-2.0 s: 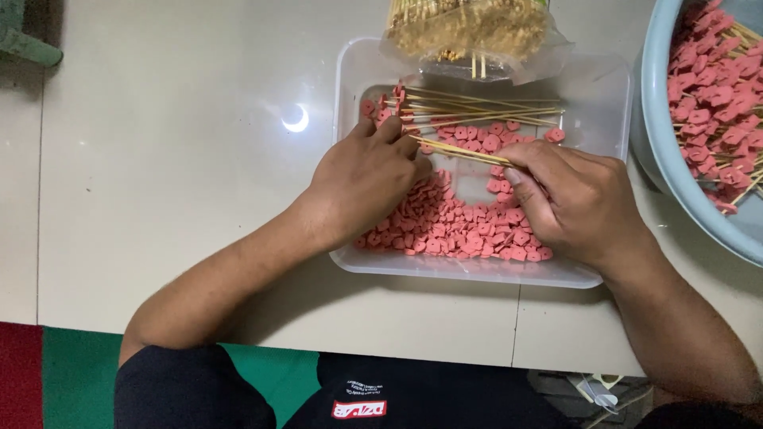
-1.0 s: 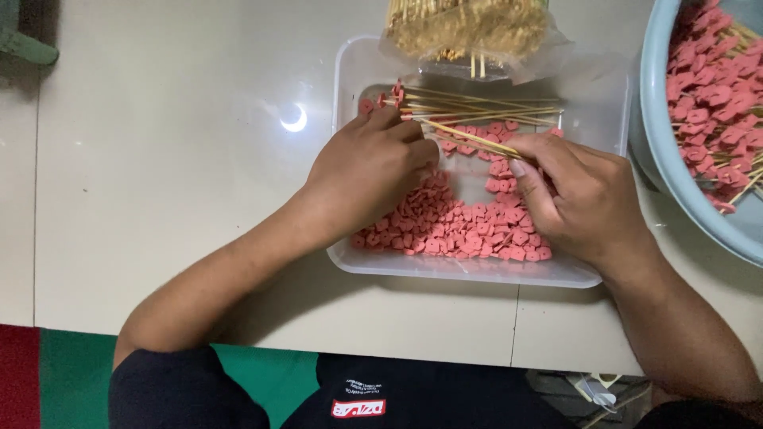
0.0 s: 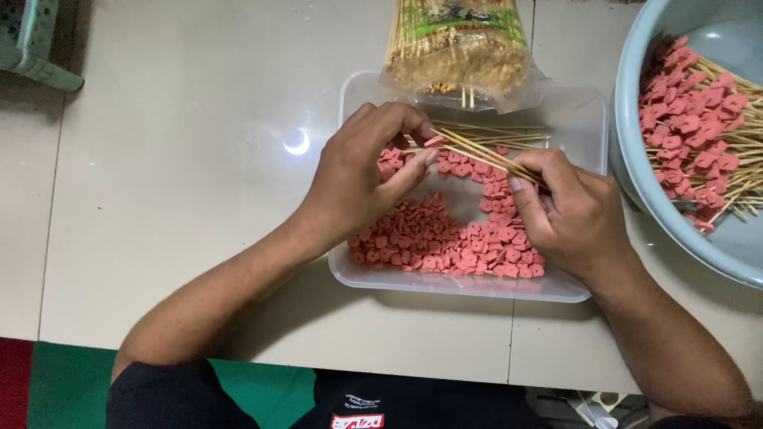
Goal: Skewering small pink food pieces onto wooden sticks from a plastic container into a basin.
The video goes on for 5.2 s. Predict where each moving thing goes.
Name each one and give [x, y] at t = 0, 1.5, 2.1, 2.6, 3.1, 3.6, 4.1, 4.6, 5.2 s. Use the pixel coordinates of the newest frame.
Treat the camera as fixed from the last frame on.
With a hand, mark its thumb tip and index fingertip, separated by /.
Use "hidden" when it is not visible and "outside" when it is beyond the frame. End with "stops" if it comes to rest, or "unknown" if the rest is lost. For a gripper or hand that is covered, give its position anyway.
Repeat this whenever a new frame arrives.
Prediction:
small bunch of bare wooden skewers: [510, 167] [535, 158] [503, 197] [502, 213] [499, 204] [509, 212] [507, 214] [504, 213] [517, 194]
left hand: [429, 155]/[425, 135] [422, 162]/[421, 154] [406, 156]/[414, 152] [428, 212]/[420, 195] [414, 198]/[427, 183] [431, 148]/[431, 142] [433, 163]/[433, 149] [430, 155]/[433, 151] [430, 153]/[428, 149]
right hand: [519, 180]/[516, 164] [546, 166]/[538, 149] [506, 199]/[511, 191] [522, 174]/[515, 168] [527, 185]/[512, 166] [531, 194]/[517, 174] [522, 192]/[513, 177] [522, 189]/[515, 177] [513, 180]/[526, 170]

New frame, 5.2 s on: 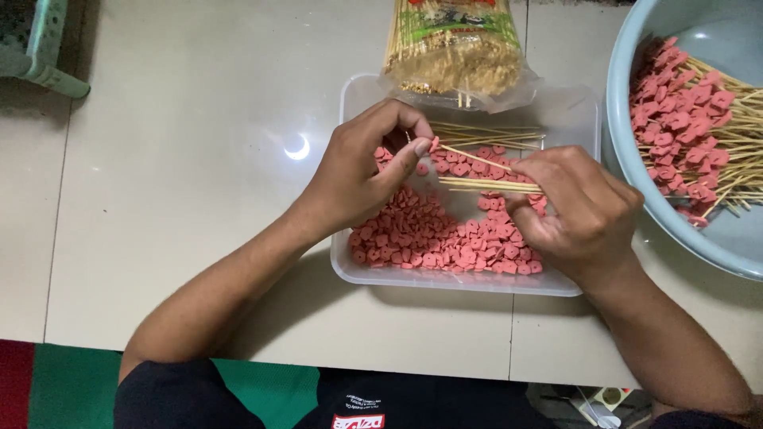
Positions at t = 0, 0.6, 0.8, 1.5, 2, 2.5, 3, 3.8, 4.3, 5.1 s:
small bunch of bare wooden skewers: [513, 187] [483, 177] [476, 168] [490, 152] [486, 164] [481, 170] [483, 177] [486, 178] [503, 167] [504, 163]
left hand: [427, 148]/[426, 144] [385, 136]/[387, 135] [378, 139]/[380, 136] [397, 141]/[403, 129] [404, 189]/[419, 179] [404, 195]/[415, 183] [409, 193]/[406, 182] [400, 192]/[404, 185] [425, 152]/[420, 135] [413, 151]/[417, 133]
right hand: [508, 173]/[520, 164] [495, 171]/[498, 161] [492, 167]/[487, 152] [512, 160]/[506, 148] [510, 173]/[496, 154] [505, 177]/[490, 157] [503, 182]/[493, 163] [498, 184]/[486, 176] [516, 178]/[512, 164] [526, 171]/[517, 151]

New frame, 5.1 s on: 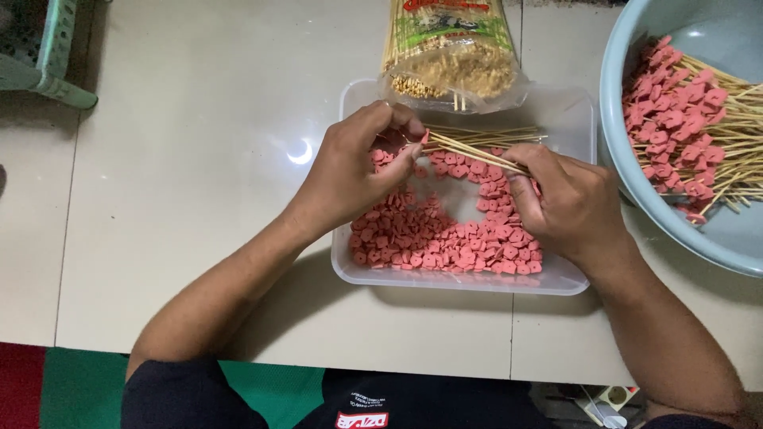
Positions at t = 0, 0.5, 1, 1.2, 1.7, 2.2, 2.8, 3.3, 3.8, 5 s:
small bunch of bare wooden skewers: [502, 163] [501, 166] [519, 151] [499, 158] [491, 167] [478, 146] [484, 160] [480, 172] [479, 176] [472, 187]
left hand: [412, 153]/[415, 136] [417, 150]/[417, 135] [402, 149]/[409, 140] [399, 142]/[403, 136] [382, 128]/[380, 127] [383, 125]/[388, 120] [407, 178]/[414, 163] [395, 189]/[404, 174] [394, 187]/[400, 174] [394, 192]/[403, 190]
right hand: [523, 171]/[514, 151] [509, 169]/[500, 160] [533, 153]/[529, 138] [520, 156]/[519, 147] [501, 172]/[509, 169] [482, 155]/[497, 139] [494, 174]/[479, 166] [487, 184]/[474, 171] [486, 187]/[473, 176] [484, 195]/[467, 189]

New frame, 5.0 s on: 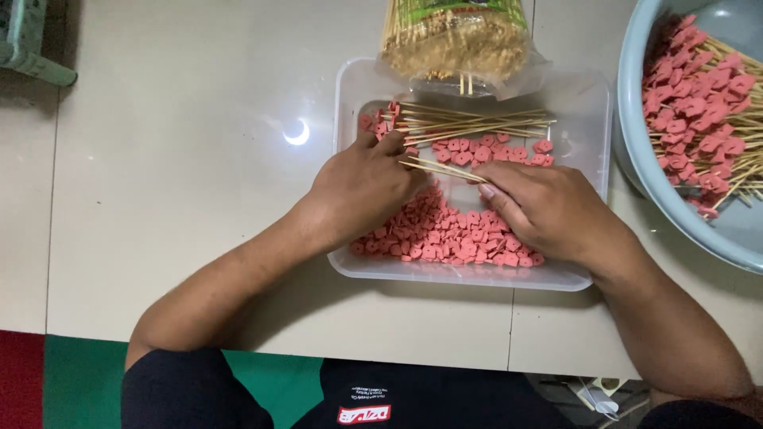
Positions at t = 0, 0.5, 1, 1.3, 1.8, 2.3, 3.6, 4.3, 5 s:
small bunch of bare wooden skewers: [479, 180] [484, 181] [528, 156] [524, 156] [518, 154] [517, 159] [472, 139] [502, 156] [497, 171]
small pink food piece: hidden hidden [445, 149] [437, 115] [432, 114] [437, 126] hidden hidden hidden
left hand: [397, 183]/[406, 180] [407, 192]/[419, 189] [432, 157]/[457, 137] [428, 127]/[444, 100] [423, 124]/[439, 100] [425, 129]/[433, 113] [386, 116]/[380, 113] [394, 167]/[397, 151] [390, 171]/[394, 156]
right hand: [492, 188]/[474, 181] [497, 187]/[480, 182] [521, 166]/[507, 146] [523, 166]/[508, 149] [519, 165]/[505, 150] [517, 166]/[501, 150] [489, 135]/[494, 137] [517, 156]/[508, 141] [512, 180]/[502, 160]

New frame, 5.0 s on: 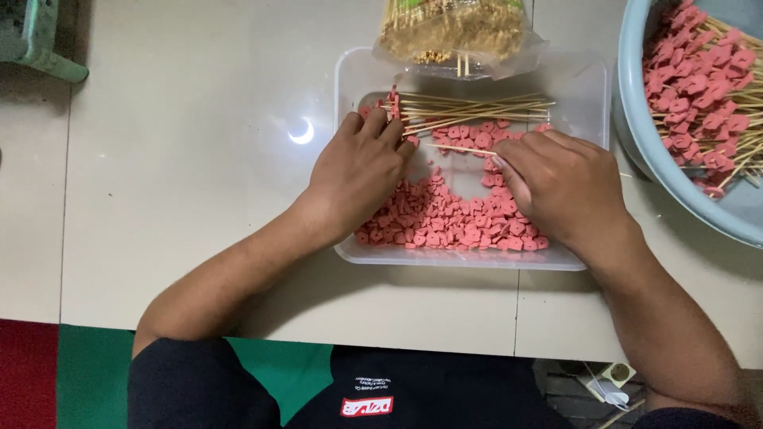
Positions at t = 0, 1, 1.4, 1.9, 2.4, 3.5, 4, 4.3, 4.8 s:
small bunch of bare wooden skewers: [496, 154] [493, 155] [507, 147] [508, 146] [510, 150] [463, 114] hidden hidden hidden
bundle of skewers with pink pieces: [470, 110] [470, 110] [470, 110] [470, 110] [470, 110] [470, 110] [470, 110] [448, 97] [457, 126]
left hand: [389, 159]/[393, 143] [395, 167]/[397, 157] [416, 136]/[416, 123] [420, 131]/[419, 121] [419, 141]/[420, 125] [379, 113]/[378, 109] [367, 115]/[373, 100] [393, 129]/[409, 96] [398, 127]/[411, 100]
right hand: [512, 162]/[501, 142] [509, 158]/[500, 144] [523, 151]/[514, 140] [526, 151]/[514, 141] [519, 153]/[510, 145] [483, 123]/[482, 112] [474, 110]/[474, 108] [460, 124]/[461, 92] [465, 132]/[456, 100]

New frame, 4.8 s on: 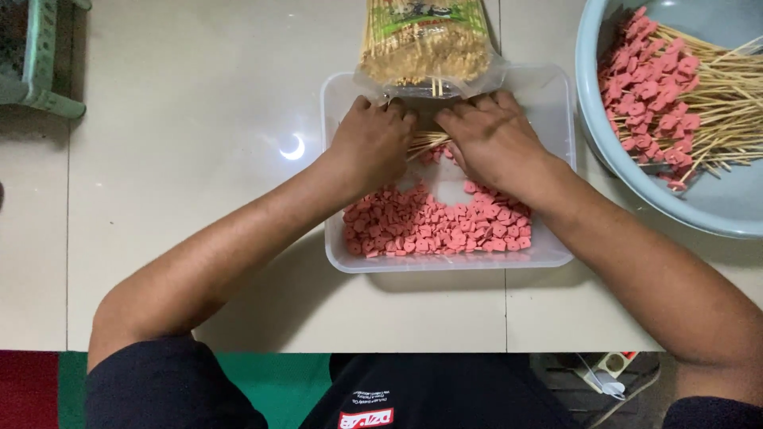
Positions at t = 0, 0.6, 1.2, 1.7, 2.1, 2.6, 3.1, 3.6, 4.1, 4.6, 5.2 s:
bundle of skewers with pink pieces: [439, 142] [438, 147] [451, 140] [586, 117] [700, 111] [735, 80] [750, 70] [741, 75] hidden hidden hidden
left hand: [390, 145]/[401, 121] [392, 156]/[401, 141] [402, 160]/[416, 137] [507, 132]/[502, 122] [605, 116]/[608, 100] [642, 96]/[660, 71] [698, 80]/[729, 50] [692, 120]/[738, 47] [651, 147]/[706, 85] [486, 139]/[501, 113] [401, 111]/[415, 62]
right hand: [452, 147]/[442, 119] [452, 155]/[449, 139] [458, 155]/[450, 135] [587, 130]/[578, 112] [708, 127]/[697, 83] outside/[748, 71] [755, 100]/[741, 74] [755, 103]/[744, 78] [759, 119]/outside [549, 142]/[527, 109] [449, 118]/[436, 80]

